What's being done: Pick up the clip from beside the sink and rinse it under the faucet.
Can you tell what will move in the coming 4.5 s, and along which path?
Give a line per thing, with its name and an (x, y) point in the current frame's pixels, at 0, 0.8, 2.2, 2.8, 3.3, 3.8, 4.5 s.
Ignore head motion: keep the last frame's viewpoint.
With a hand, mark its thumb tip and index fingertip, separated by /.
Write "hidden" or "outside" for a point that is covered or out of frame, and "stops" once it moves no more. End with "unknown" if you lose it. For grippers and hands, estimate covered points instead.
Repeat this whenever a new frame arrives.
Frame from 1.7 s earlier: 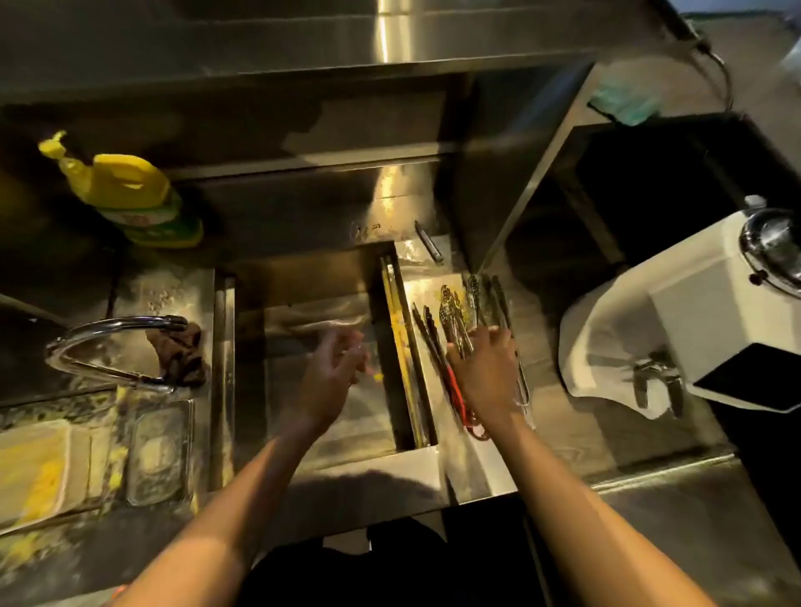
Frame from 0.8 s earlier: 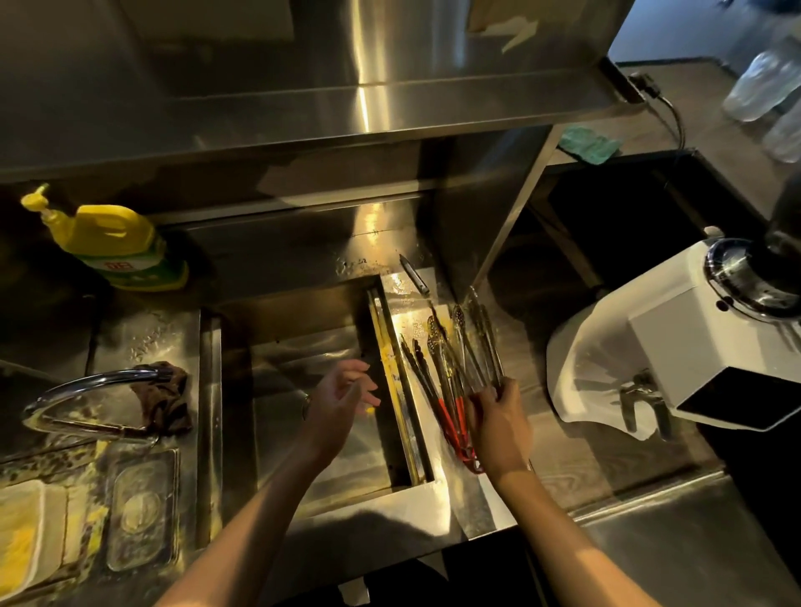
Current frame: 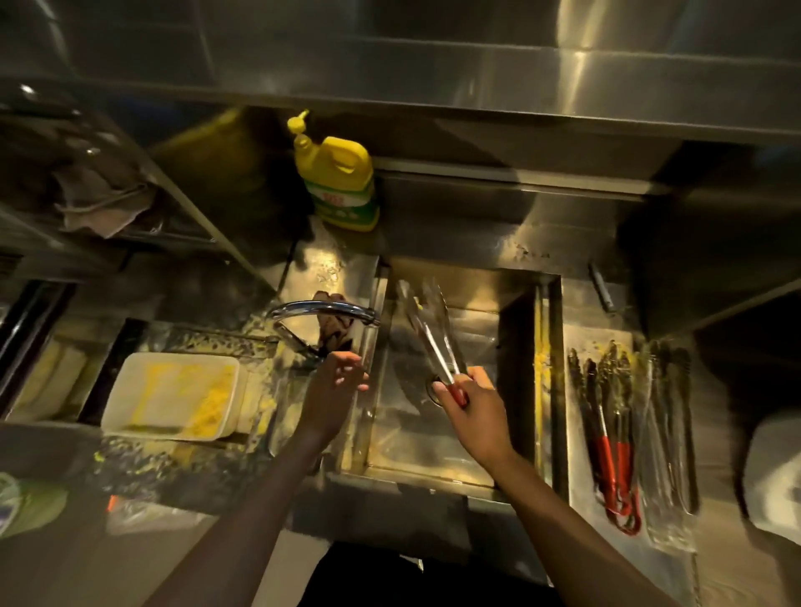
red-handled metal tongs: (438, 350) (398, 353) (451, 379) (427, 381) (433, 376) (433, 375) (418, 385)
dark brown cloth: (333, 322) (333, 322) (376, 354) (370, 369) (365, 356) (375, 349) (374, 362)
left hand: (359, 365)/(362, 364) (267, 336)/(273, 338) (372, 340)/(372, 337) (341, 357)/(360, 347) (372, 362)/(367, 362) (361, 353)/(370, 342) (364, 359)/(370, 357)
right hand: (438, 386)/(442, 399) (390, 356)/(386, 375) (444, 391)/(446, 410) (429, 406)/(434, 431) (437, 398)/(437, 420) (440, 398)/(443, 421) (420, 398)/(432, 429)

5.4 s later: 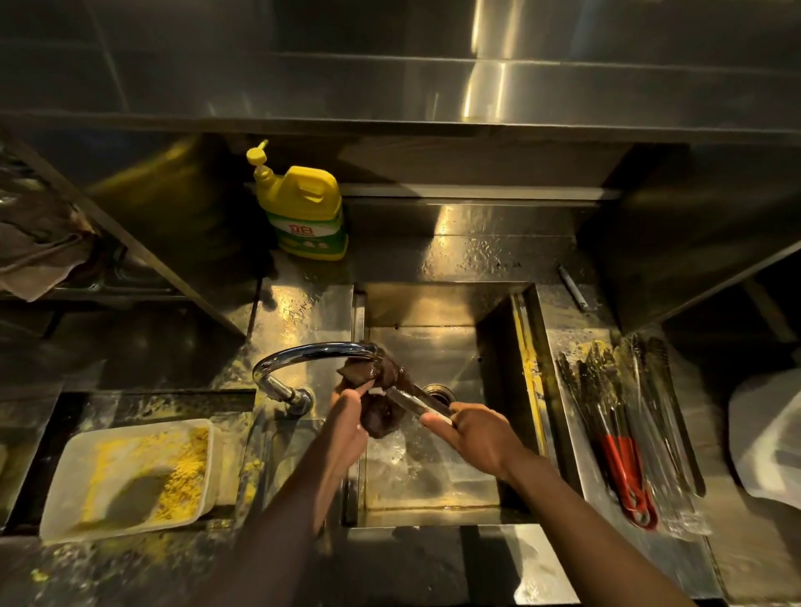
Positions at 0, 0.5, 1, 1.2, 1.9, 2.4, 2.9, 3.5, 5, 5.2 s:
red-handled metal tongs: (425, 408) (440, 393) (412, 405) (411, 400) (425, 394) (435, 399) (426, 401) (418, 394) (494, 372) (507, 361)
dark brown cloth: (377, 390) (363, 383) (358, 371) (370, 350) (395, 402) (359, 342) (378, 356) (396, 387) (430, 402) (439, 395)
left hand: (372, 387)/(373, 377) (338, 371)/(357, 363) (375, 370)/(367, 375) (355, 382)/(352, 376) (378, 372)/(377, 377) (385, 382)/(363, 372) (376, 374)/(365, 332) (388, 346)/(387, 360) (445, 379)/(431, 380) (442, 361)/(443, 363)
right hand: (424, 414)/(448, 445) (456, 417)/(464, 438) (421, 423)/(431, 450) (424, 419)/(432, 446) (439, 417)/(446, 447) (452, 421)/(461, 448) (442, 421)/(452, 448) (423, 403)/(435, 442) (500, 401)/(498, 407) (520, 394)/(513, 401)

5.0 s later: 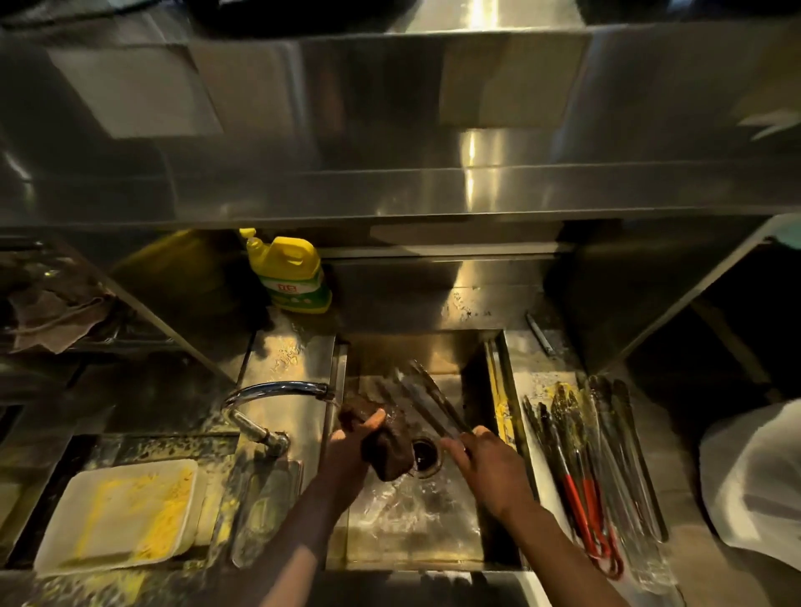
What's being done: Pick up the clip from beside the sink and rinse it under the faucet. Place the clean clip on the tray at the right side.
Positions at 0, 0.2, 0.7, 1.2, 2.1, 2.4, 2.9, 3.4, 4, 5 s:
red-handled metal tongs: (441, 411) (449, 400) (469, 405) (554, 433) hidden hidden hidden hidden hidden hidden
dark brown cloth: (380, 438) (384, 430) (413, 439) (461, 432) outside hidden hidden hidden hidden outside
left hand: (390, 416)/(387, 419) (382, 398)/(392, 401) (403, 400)/(400, 398) (486, 418)/(478, 401) outside unknown
right hand: (443, 436)/(447, 445) (459, 430)/(459, 438) (474, 437)/(471, 443) (561, 486)/(544, 498) unknown

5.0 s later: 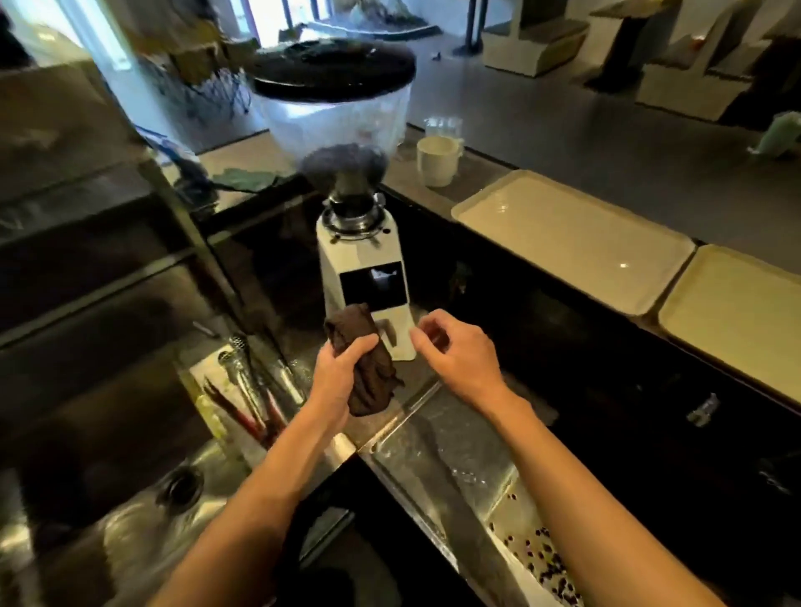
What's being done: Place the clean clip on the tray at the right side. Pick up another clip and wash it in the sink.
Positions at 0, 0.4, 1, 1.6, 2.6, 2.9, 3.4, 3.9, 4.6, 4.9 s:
perforated steel tongs: hidden hidden (193, 385) (242, 365) (246, 363) (256, 366) (251, 367) (239, 369) (47, 479) (6, 517)
dark brown cloth: (363, 360) (197, 423) (149, 451) (171, 436) (175, 426) (185, 412) (184, 406) (158, 415) outside outside
left hand: (379, 338)/(374, 338) (200, 398)/(202, 398) (137, 431)/(158, 436) (171, 417)/(178, 420) (166, 403)/(187, 412) (177, 393)/(198, 398) (179, 389)/(195, 391) (160, 387)/(169, 396) outside/(7, 490) outside
right hand: (412, 331)/(415, 335) (223, 380)/(231, 388) (200, 413)/(219, 405) (221, 408)/(244, 387) (251, 380)/(261, 373) (272, 384)/(283, 381) (273, 371)/(280, 380) (251, 386)/(260, 391) (87, 469)/(104, 489) (39, 508)/(66, 527)

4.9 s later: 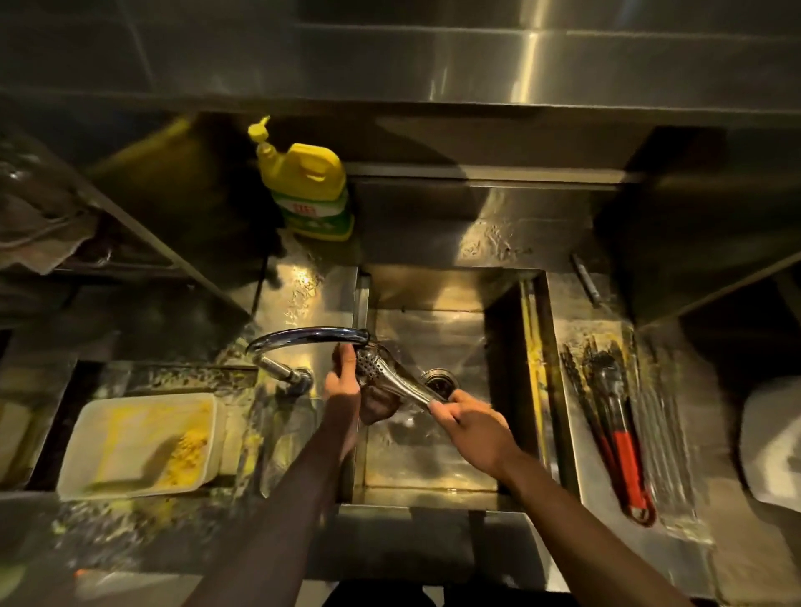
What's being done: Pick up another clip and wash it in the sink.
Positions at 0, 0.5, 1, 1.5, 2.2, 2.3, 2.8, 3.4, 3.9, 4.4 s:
perforated steel tongs: (407, 387) (410, 401) (418, 411) (434, 404) (412, 396) (410, 395) (392, 388) (409, 391) (441, 378) (422, 384)
dark brown cloth: (374, 394) (378, 373) (383, 377) (394, 385) (397, 363) (395, 356) (404, 364) (378, 375) (382, 380) (388, 386)
left hand: (353, 339)/(360, 367) (373, 351)/(365, 362) (380, 343)/(375, 362) (412, 362)/(408, 367) (371, 364)/(390, 363) (385, 383)/(399, 379) (391, 354)/(393, 361) (393, 363)/(395, 364) (374, 357)/(389, 360) (400, 348)/(402, 364)
right hand: (434, 403)/(437, 432) (414, 415)/(413, 448) (423, 418)/(443, 459) (432, 411)/(455, 441) (417, 418)/(432, 427) (417, 415)/(431, 428) (402, 402)/(413, 443) (419, 400)/(440, 429) (457, 402)/(464, 400) (448, 388)/(444, 375)

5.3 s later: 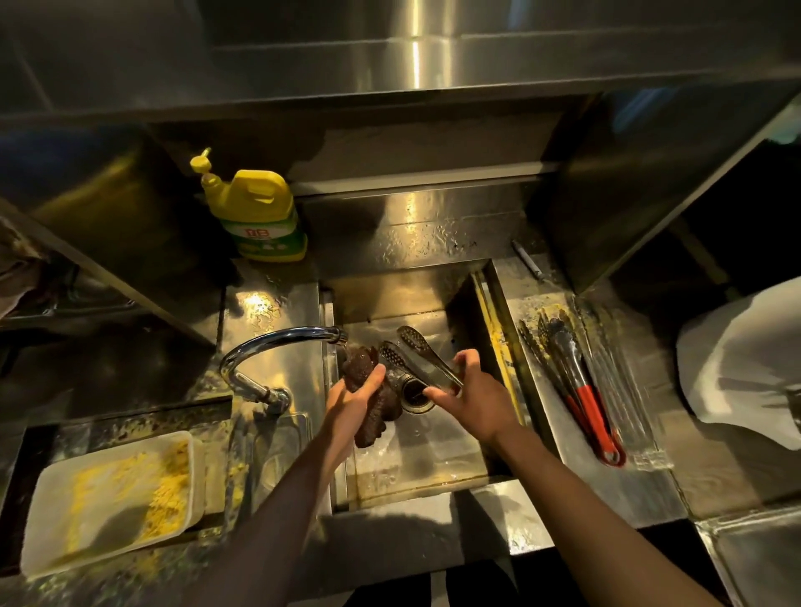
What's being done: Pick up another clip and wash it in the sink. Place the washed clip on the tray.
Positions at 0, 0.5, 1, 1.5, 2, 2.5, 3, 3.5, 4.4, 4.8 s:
perforated steel tongs: (428, 368) (484, 350) (714, 405) outside outside outside hidden outside hidden hidden
dark brown cloth: (370, 395) (431, 389) (636, 443) outside outside outside hidden hidden outside outside
left hand: (386, 367)/(384, 373) (450, 372)/(444, 366) (669, 427)/(649, 412) outside outside outside unknown
right hand: (427, 388)/(453, 362) (484, 374)/(504, 356) (721, 443)/(730, 418) outside outside unknown

